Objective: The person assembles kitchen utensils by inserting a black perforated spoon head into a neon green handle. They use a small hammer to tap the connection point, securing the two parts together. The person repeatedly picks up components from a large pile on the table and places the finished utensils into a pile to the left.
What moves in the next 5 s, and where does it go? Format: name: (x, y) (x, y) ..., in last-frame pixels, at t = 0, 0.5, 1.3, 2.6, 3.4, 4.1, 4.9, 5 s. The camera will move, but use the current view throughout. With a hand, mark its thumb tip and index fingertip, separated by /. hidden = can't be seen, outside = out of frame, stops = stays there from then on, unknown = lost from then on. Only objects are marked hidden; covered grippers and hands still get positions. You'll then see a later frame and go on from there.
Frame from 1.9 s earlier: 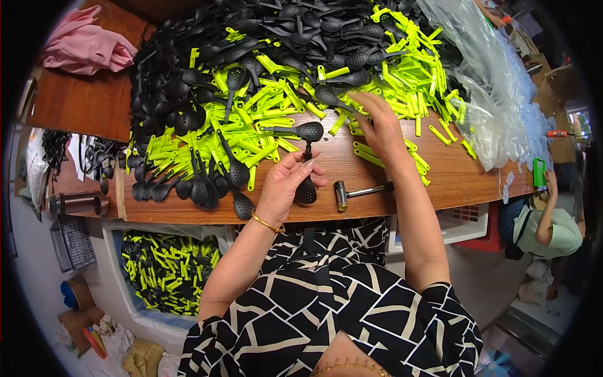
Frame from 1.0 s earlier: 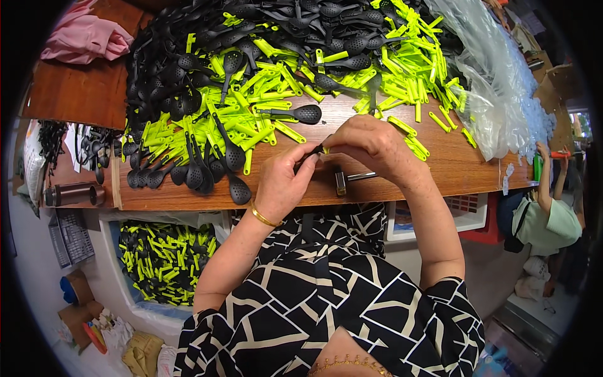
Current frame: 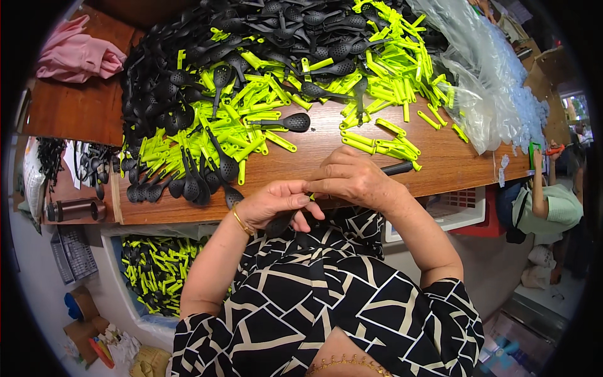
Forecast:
small hammer: (391, 170) (391, 170) (391, 170) (391, 170) (391, 170) (391, 170) (391, 170) (350, 181)
black perforated spoon: (281, 221) (292, 187) (290, 182) (283, 180) (293, 184) (290, 203) (287, 225) (287, 227)
green handle half: (312, 196) (302, 142) (286, 134) (282, 134) (296, 133) (294, 152) (317, 168) (310, 167)
green handle half: hidden hidden hidden (390, 90) (334, 135) (297, 141) (317, 165) (309, 164)
left hand: (305, 195)/(321, 197) (301, 164)/(306, 159) (291, 154)/(297, 147) (286, 157)/(290, 150) (298, 158)/(304, 150) (298, 167)/(306, 159) (303, 180)/(303, 170) (297, 181)/(297, 172)
right hand: (327, 195)/(312, 185) (314, 110)/(311, 102) (292, 97)/(285, 90) (392, 94)/(394, 90) (321, 144)/(321, 137) (294, 150)/(294, 130) (342, 171)/(343, 156) (359, 177)/(358, 161)

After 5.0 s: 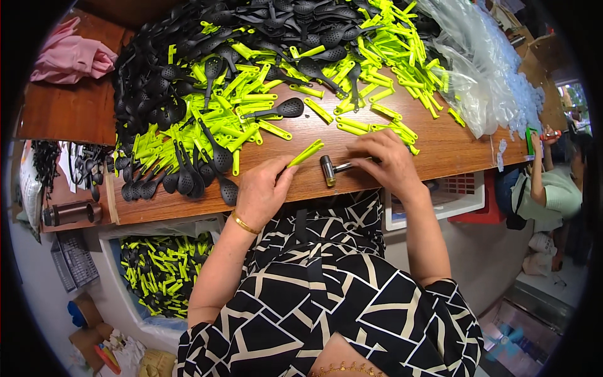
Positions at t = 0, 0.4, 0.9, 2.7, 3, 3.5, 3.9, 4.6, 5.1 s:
small hammer: (349, 166) (362, 147) (296, 205) (373, 138) (391, 129) stops
black perforated spoon: (286, 217) (285, 228) (276, 241) (245, 236) hidden hidden hidden hidden hidden
green handle half: (306, 155) (293, 174) (276, 184) (262, 212) hidden hidden hidden hidden hidden
green handle half: (305, 152) (294, 172) (277, 182) (262, 210) hidden hidden hidden hidden hidden
black perforated spoon: (282, 109) (282, 109) (282, 109) (282, 109) (282, 109) (282, 109) (296, 94) (286, 189) (285, 172)
green handle half: hidden hidden hidden (278, 124) (282, 122) (303, 135) (310, 120) (309, 156) (318, 164)
left hand: (294, 169)/(293, 160) (291, 193)/(302, 190) (280, 208)/(286, 208) (255, 226)/(253, 220) (201, 248)/(190, 238) (266, 185)/(268, 175) (291, 101)/(286, 94) (297, 200)/(296, 167) (289, 182)/(283, 159)
right hand: (357, 163)/(355, 146) (363, 155)/(372, 147) (329, 211)/(307, 194) (386, 138)/(377, 128) (290, 128)/(285, 119) (310, 143)/(313, 138) (315, 131)/(310, 121) (315, 165)/(306, 157) (328, 172)/(320, 162)

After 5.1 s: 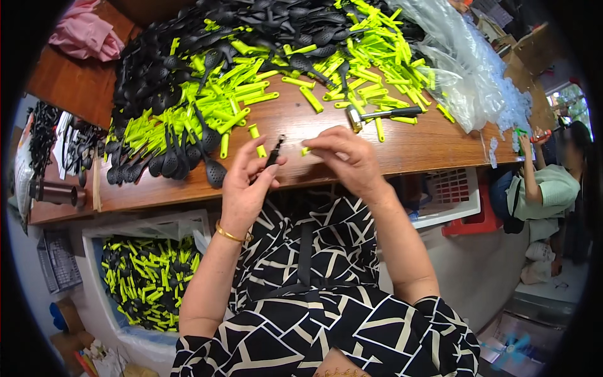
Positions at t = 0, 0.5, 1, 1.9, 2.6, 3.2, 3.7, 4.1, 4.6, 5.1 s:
small hammer: (382, 114) (382, 114) (382, 114) (382, 114) (382, 114) (382, 114) (367, 113) (315, 179) (320, 165) (333, 136)
black perforated spoon: (272, 156) (276, 178) (282, 218) (266, 201) (269, 185) (269, 234) (283, 226) (284, 229) (277, 223) (270, 220)
green handle half: (306, 150) (294, 166) (316, 185) (259, 147) (286, 167) (278, 186) (282, 169) (282, 170) (281, 172) (274, 169)
green handle half: hidden hidden hidden (269, 101) (285, 162) (279, 184) (281, 167) (281, 168) (279, 171) (273, 168)
left hand: (276, 166)/(270, 144) (283, 176)/(286, 162) (288, 202)/(302, 199) (265, 172)/(269, 160) (281, 180)/(283, 172) (275, 202)/(283, 200) (284, 190)/(295, 195) (285, 193)/(296, 194) (279, 195)/(284, 191) (277, 192)/(282, 191)
right hand: (316, 155)/(308, 142) (307, 165)/(302, 155) (318, 194)/(307, 186) (282, 103)/(283, 98) (288, 168)/(280, 148) (362, 127)/(363, 113) (381, 126)/(380, 117) (346, 177)/(321, 169) (336, 175)/(316, 154) (357, 150)/(338, 133)

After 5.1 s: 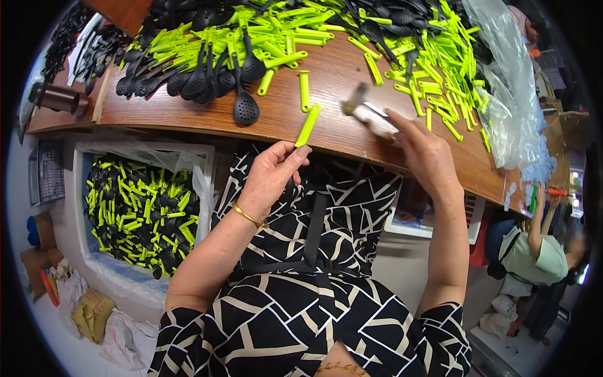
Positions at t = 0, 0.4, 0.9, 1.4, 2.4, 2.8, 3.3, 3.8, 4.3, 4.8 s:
small hammer: (382, 115) (450, 97) stops
black perforated spoon: (288, 179) (177, 183) hidden hidden hidden hidden hidden hidden hidden hidden
green handle half: (307, 126) (194, 169) hidden hidden hidden hidden hidden hidden hidden hidden
green handle half: (308, 124) (194, 167) hidden hidden hidden hidden hidden hidden hidden hidden
green handle half: (304, 90) (304, 90) (334, 93) (360, 97) (387, 100) stops
black perforated spoon: (245, 105) (245, 105) (278, 83) (275, 96) stops
black perforated spoon: hidden (374, 36) (374, 36) (374, 36) (374, 36) (374, 36) (377, 66) (379, 57) (381, 67) (382, 63)
green handle half: hidden hidden hidden hidden hidden (422, 43) (431, 45) (415, 36) (403, 69) (400, 71)
left hand: (305, 151)/(309, 151) (187, 182)/(180, 171) (260, 95)/(250, 76) (268, 84)/(249, 69) (273, 50)/(271, 44) (369, 55)/(371, 49) (381, 47)/(387, 43) (380, 55)/(383, 49) (387, 70)/(386, 65) (383, 64)/(385, 60)
right hand: (401, 138)/(390, 114) (397, 104)/(396, 92) (312, 93)/(313, 79) (346, 97)/(353, 91) (398, 62)/(390, 57) (422, 47)/(424, 40) (439, 47)/(429, 37) (421, 43)/(417, 35) (411, 74)/(407, 62) (409, 77)/(404, 66)

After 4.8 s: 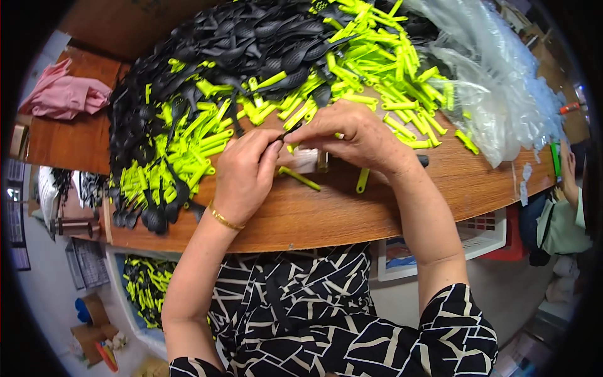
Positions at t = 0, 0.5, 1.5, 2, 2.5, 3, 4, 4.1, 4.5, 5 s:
black perforated spoon: (281, 139) (284, 151) (258, 212) (258, 215) (258, 216) (256, 217) (255, 214) (256, 214) (254, 220) (238, 234)
green handle half: (289, 146) (289, 149) (256, 151) (261, 154) (261, 153) (261, 152) (259, 152) (260, 152) (250, 157) (229, 169)
left hand: (276, 144)/(278, 136) (280, 160)/(281, 147) (258, 176)/(261, 166) (261, 179)/(265, 171) (261, 179)/(264, 170) (260, 178)/(262, 171) (260, 177)/(261, 168) (260, 177)/(262, 167) (252, 182)/(255, 174) (233, 195)/(238, 186)
right hand: (306, 145)/(291, 139) (301, 148)/(291, 137) (345, 106)/(334, 96) (338, 100)/(317, 81) (332, 124)/(328, 115) (386, 110)/(387, 105) (379, 103)/(379, 90) (379, 99)/(377, 88) (322, 109)/(315, 102) (289, 102)/(275, 99)

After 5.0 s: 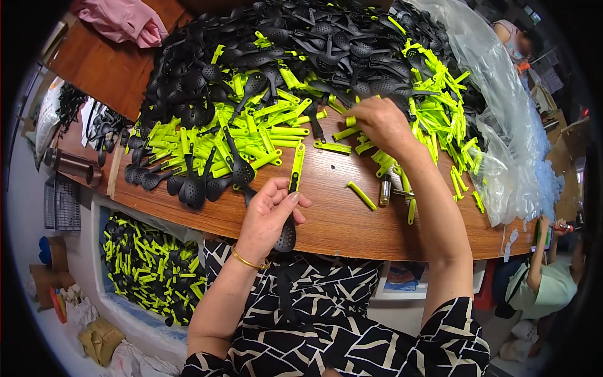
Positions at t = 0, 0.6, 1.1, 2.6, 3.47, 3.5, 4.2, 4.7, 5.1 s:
black perforated spoon: (286, 230) (266, 215) (251, 199) (236, 202) (264, 219) (265, 221) (288, 196) hidden hidden
green handle half: (298, 166) (276, 151) (259, 135) (239, 135) (281, 156) (282, 157) (299, 185) (302, 198) (325, 210)
green handle half: hidden hidden hidden hidden (328, 143) (327, 145) (304, 169) (309, 192) (327, 207)
left hand: (298, 193)/(299, 185) (276, 178)/(283, 167) (258, 163)/(265, 153) (240, 163)/(243, 152) (275, 185)/(279, 170) (277, 185)/(281, 171) (294, 199)/(300, 185) (298, 205)/(301, 198) (308, 222)/(309, 213)
right hand: (360, 124)/(348, 116) (363, 116)/(360, 107) (306, 90)/(304, 80) (304, 135)/(299, 127) (338, 140)/(340, 133) (337, 140)/(341, 134) (312, 184)/(312, 174) (311, 197)/(313, 184) (320, 217)/(327, 207)

